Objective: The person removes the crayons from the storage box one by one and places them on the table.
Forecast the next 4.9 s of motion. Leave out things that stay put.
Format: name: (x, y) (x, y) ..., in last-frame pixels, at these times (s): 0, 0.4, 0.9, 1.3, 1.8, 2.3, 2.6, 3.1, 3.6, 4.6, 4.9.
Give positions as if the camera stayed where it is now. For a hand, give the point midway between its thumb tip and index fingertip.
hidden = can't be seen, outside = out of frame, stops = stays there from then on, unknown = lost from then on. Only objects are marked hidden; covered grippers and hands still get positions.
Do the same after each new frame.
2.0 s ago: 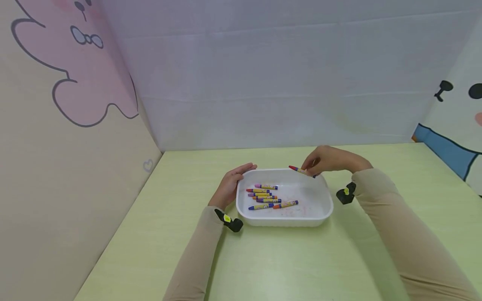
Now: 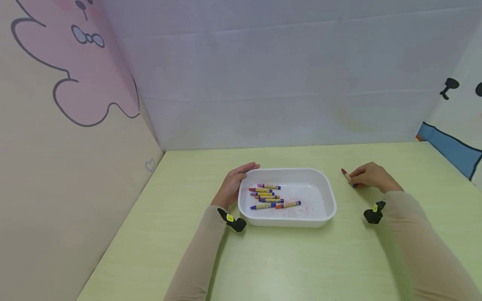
orange crayon with yellow wrapper: (288, 205) (288, 205) (288, 205) (288, 205) (288, 205) (288, 205) (288, 205) (288, 205) (288, 206) (292, 188) (302, 175)
right hand: (348, 180) (348, 179) (350, 177) (348, 167) (323, 159) (294, 180) (290, 193) (289, 204) (290, 206) (294, 189) (304, 177)

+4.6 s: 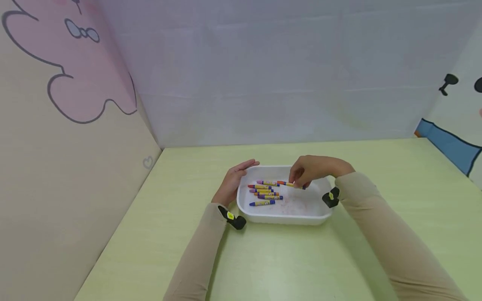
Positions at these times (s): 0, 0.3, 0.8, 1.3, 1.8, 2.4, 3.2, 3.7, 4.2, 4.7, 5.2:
orange crayon with yellow wrapper: (291, 185) (300, 172) (321, 159) (339, 161) (350, 169) (350, 172) stops
right hand: (293, 186) (302, 174) (321, 162) (339, 163) (350, 171) (352, 175) (350, 169) (332, 159) (302, 156) (284, 170) (274, 177)

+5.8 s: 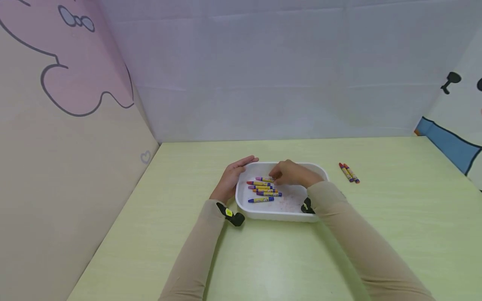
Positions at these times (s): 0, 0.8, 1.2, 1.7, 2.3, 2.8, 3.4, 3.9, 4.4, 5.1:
pink crayon with yellow wrapper: (267, 179) (268, 182) (273, 182) (279, 173) (302, 160) (328, 156) (346, 162) (355, 170) stops
right hand: (271, 181) (272, 184) (276, 183) (283, 174) (306, 162) (331, 159) (350, 165) (359, 173) (359, 174) (344, 160)

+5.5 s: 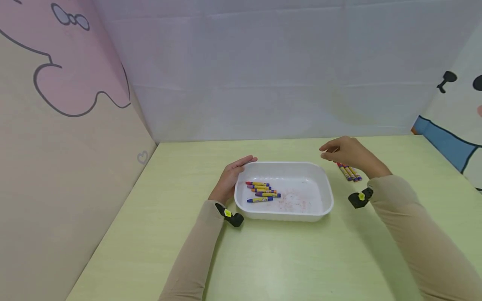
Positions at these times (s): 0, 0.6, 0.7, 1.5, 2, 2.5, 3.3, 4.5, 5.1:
red crayon with yellow wrapper: (258, 184) (258, 184) (258, 184) (258, 184) (258, 184) (258, 185) (261, 181) (314, 165) (346, 163)
right hand: (319, 154) (288, 163) (283, 165) (263, 179) (260, 183) (260, 187) (263, 184) (317, 169) (348, 165)

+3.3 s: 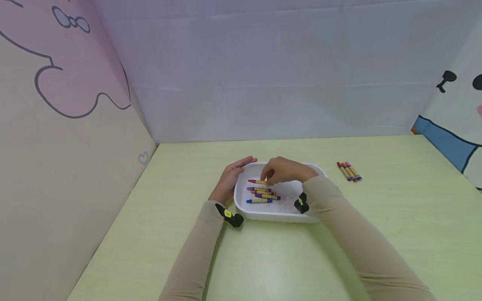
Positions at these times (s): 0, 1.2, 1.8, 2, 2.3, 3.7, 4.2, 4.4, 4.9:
red crayon with yellow wrapper: (261, 181) (314, 165) (346, 163) (353, 164) (357, 167) (361, 173) stops
right hand: (262, 184) (316, 169) (347, 165) (354, 166) (359, 170) (359, 164) (342, 155) (330, 153) (298, 159)

